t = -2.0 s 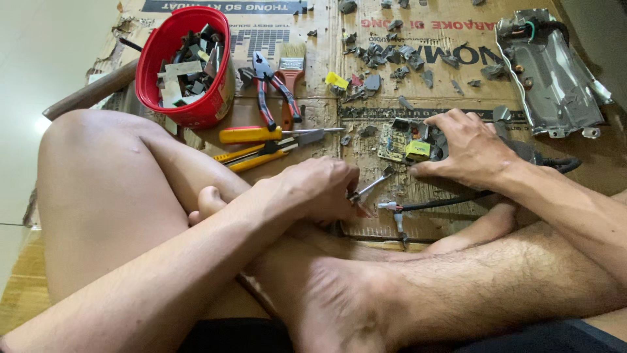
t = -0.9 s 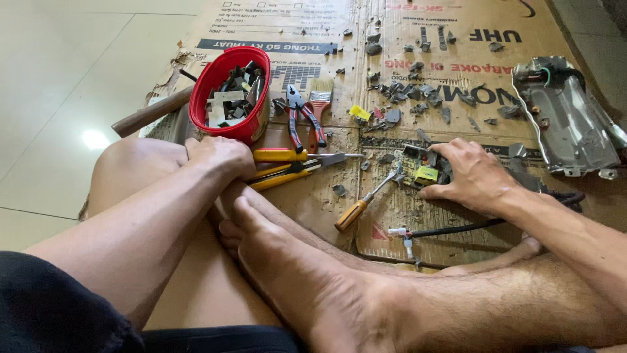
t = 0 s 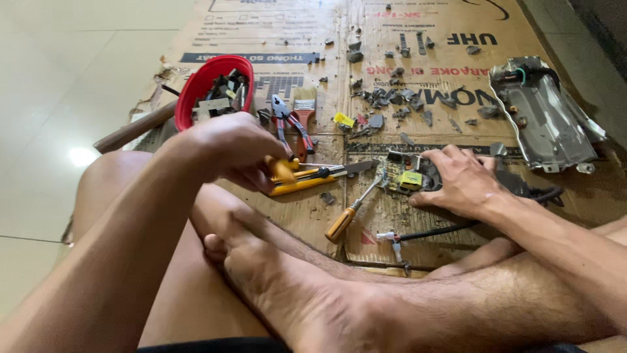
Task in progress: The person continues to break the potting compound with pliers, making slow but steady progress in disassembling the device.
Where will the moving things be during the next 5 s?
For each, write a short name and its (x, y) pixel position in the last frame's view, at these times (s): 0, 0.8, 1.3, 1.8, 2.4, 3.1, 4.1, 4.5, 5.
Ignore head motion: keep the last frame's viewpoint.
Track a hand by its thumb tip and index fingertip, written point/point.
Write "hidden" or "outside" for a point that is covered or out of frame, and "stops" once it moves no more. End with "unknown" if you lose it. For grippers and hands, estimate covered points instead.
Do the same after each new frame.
potted circuit board with black cable: (431, 176) (457, 177) (434, 178) (433, 178) (432, 193) (433, 196) stops
yellow-handled knife: (284, 172) (344, 188) (341, 203) (346, 197) (326, 203) (324, 193) (329, 180) (323, 185) (319, 195)
left hand: (286, 155)/(281, 169) (356, 177)/(353, 198) (358, 203)/(355, 197) (356, 197)/(357, 201) (360, 200)/(351, 207) (358, 187)/(348, 201) (354, 186)/(337, 192) (345, 179)/(339, 193) (354, 195)/(347, 206)
right hand: (408, 201)/(423, 155) (438, 204)/(445, 153) (407, 199)/(429, 159) (407, 201)/(430, 159) (417, 220)/(413, 171) (415, 226)/(411, 177) stops

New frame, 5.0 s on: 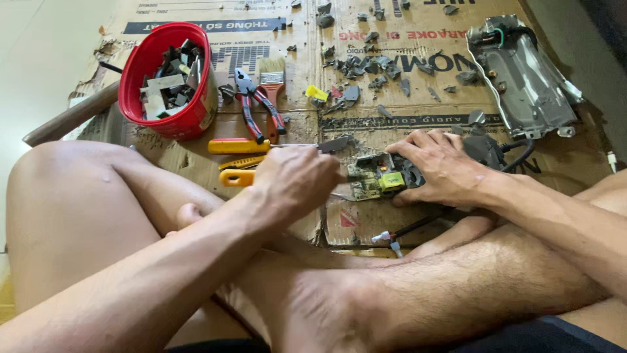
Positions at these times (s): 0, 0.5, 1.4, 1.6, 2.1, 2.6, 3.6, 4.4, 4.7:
yellow-handled knife: (291, 177) (278, 171) (284, 189) (285, 186) (289, 181) (286, 173) (300, 180) (291, 176) (288, 188)
left hand: (328, 175)/(322, 187) (328, 163)/(310, 176) (332, 170)/(315, 188) (328, 169)/(315, 189) (342, 181)/(325, 194) (340, 181)/(324, 186) (336, 168)/(329, 179) (348, 172)/(334, 177) (347, 175)/(337, 185)

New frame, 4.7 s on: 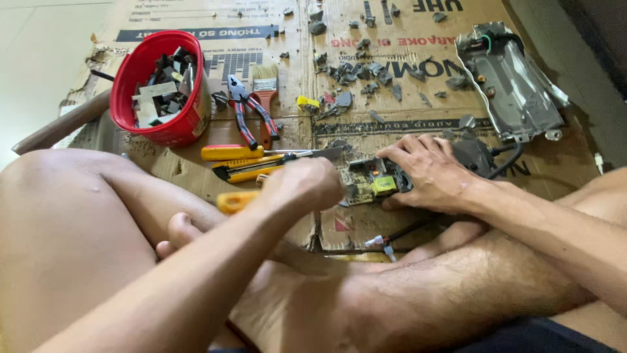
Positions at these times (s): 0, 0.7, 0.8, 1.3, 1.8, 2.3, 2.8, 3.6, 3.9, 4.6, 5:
yellow-handled knife: (281, 196) (272, 209) (274, 209) (280, 201) (292, 208) (293, 203) (302, 206) (301, 205) (299, 205) (305, 215) (296, 201)
left hand: (340, 182)/(330, 192) (327, 193)/(316, 203) (332, 195)/(314, 208) (326, 198)/(320, 208) (340, 189)/(328, 203) (333, 185)/(328, 197) (341, 197)/(333, 206) (346, 192)/(337, 202) (342, 186)/(341, 201) (350, 198)/(340, 201) (339, 189)/(331, 199)
right hand: (385, 208)/(380, 158) (386, 210)/(382, 158) (385, 210)/(382, 158) (388, 210)/(382, 158) (378, 203)/(382, 152) stops

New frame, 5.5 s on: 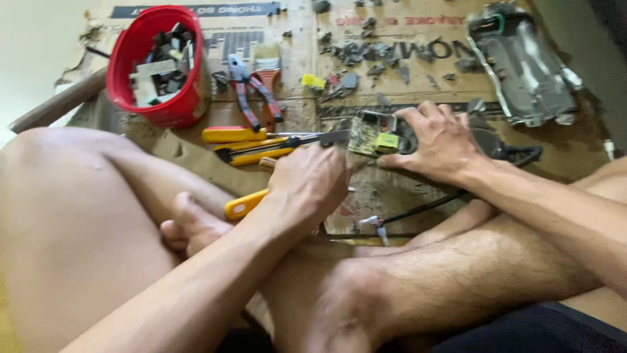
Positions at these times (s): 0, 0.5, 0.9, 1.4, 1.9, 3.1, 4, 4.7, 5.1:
potted circuit board with black cable: (404, 138) (402, 140) (401, 138) (402, 139) (402, 138) (444, 140) (453, 137) (405, 136) (411, 143)
wooden-handled screwdriver: (268, 164) (268, 164) (268, 164) (268, 164) (268, 164) (268, 164) (268, 164) (268, 164) (323, 179)
yellow-handled knife: (292, 186) (292, 175) (292, 178) (293, 176) (295, 173) (266, 166) (315, 192) stops
red and black pliers: (248, 87) (248, 87) (248, 87) (248, 87) (248, 87) (248, 87) (278, 97) (286, 105) (264, 117)
orange-handled paintbrush: (266, 75) (266, 75) (266, 75) (266, 75) (266, 75) (266, 75) (310, 80) (324, 83) (323, 84)
yellow and red screwdriver: (248, 134) (248, 134) (248, 134) (248, 134) (248, 134) (248, 134) (248, 134) (219, 153) (237, 147)
yellow and black utility knife: (281, 147) (281, 147) (281, 147) (281, 147) (281, 147) (281, 147) (281, 147) (304, 135) (310, 130)
small yellow scrap: (312, 81) (312, 81) (312, 81) (312, 81) (312, 81) (312, 81) (322, 90) (305, 126) (301, 127)
left hand: (340, 176)/(329, 184) (330, 167)/(325, 172) (328, 166)/(323, 174) (331, 167)/(326, 174) (327, 159)/(323, 167) (322, 165)/(315, 173) (281, 113)/(246, 102) (287, 122)/(264, 110) (319, 172)/(317, 182)
right hand: (378, 164)/(398, 116) (377, 164)/(397, 118) (374, 162)/(398, 116) (382, 160)/(397, 115) (376, 163)/(398, 118) (340, 132)/(381, 116) (362, 135)/(384, 115) (384, 157)/(404, 116) (394, 177)/(403, 122)

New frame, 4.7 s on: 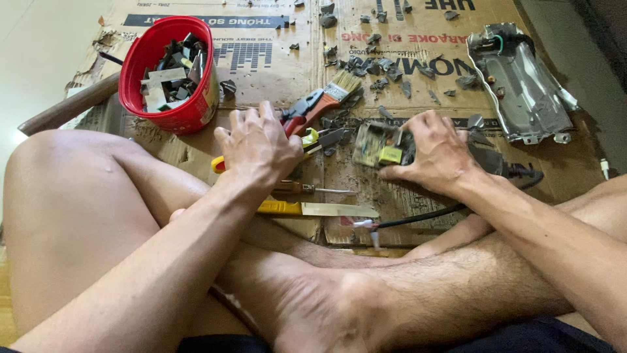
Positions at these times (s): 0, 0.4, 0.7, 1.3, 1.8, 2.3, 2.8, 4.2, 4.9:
potted circuit board with black cable: (407, 150) (412, 158) (416, 160) (435, 164) (436, 146) (434, 152) (431, 153) (430, 157) (443, 162)
wooden-handled screwdriver: (309, 188) (330, 191) (322, 160) (303, 178) stops
yellow-handled knife: (312, 209) (312, 209) (312, 209) (312, 209) (312, 209) (312, 209) (312, 209) (312, 209) (294, 206)
red and black pliers: (292, 118) (266, 131) stops
orange-handled paintbrush: (328, 98) (327, 99) (327, 99) (337, 87) (362, 127) (388, 141) (384, 141) (347, 145) (313, 111)
yellow and red screwdriver: (225, 163) (241, 160) stops
yellow and black utility knife: (309, 148) (281, 164) stops
left hand: (292, 134)/(269, 122) (322, 183)/(319, 193) (317, 161)/(304, 163) (321, 105)/(314, 100) (359, 132)/(349, 154) (381, 159)/(387, 165) (374, 153)/(380, 161) (329, 168)/(341, 163) (350, 191)/(339, 199)
right hand: (385, 170)/(405, 131) (395, 190)/(405, 136) (407, 193)/(413, 137) (429, 197)/(433, 145) (423, 174)/(446, 137) (428, 177)/(443, 140) (420, 181)/(437, 138) (419, 185)/(431, 138) (442, 197)/(434, 146)

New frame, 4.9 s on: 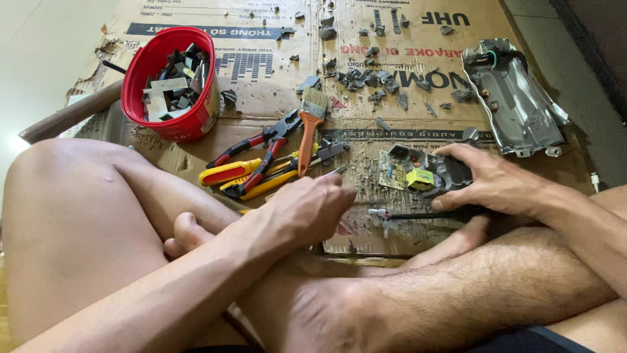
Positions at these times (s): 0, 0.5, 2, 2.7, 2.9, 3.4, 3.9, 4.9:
potted circuit board with black cable: (439, 174) (450, 164) (458, 159) (436, 144) (419, 141) (426, 147) (439, 138) (440, 138)
yellow-handled knife: (294, 218) (339, 176) (350, 173) (341, 203) (344, 204) (349, 205) (338, 233) (339, 242)
left hand: (348, 201)/(337, 209) (369, 158)/(358, 176) (394, 128)/(400, 133) (390, 140)/(388, 117) (391, 150)/(390, 128) (380, 141)/(378, 133) (406, 143)/(397, 118) (409, 142)/(405, 117)
right hand: (438, 208)/(430, 158) (449, 195)/(437, 150) (459, 170)/(435, 139) (395, 167)/(412, 125) (381, 159)/(406, 120) (407, 170)/(408, 128) (407, 144)/(418, 99) (414, 140)/(414, 112)

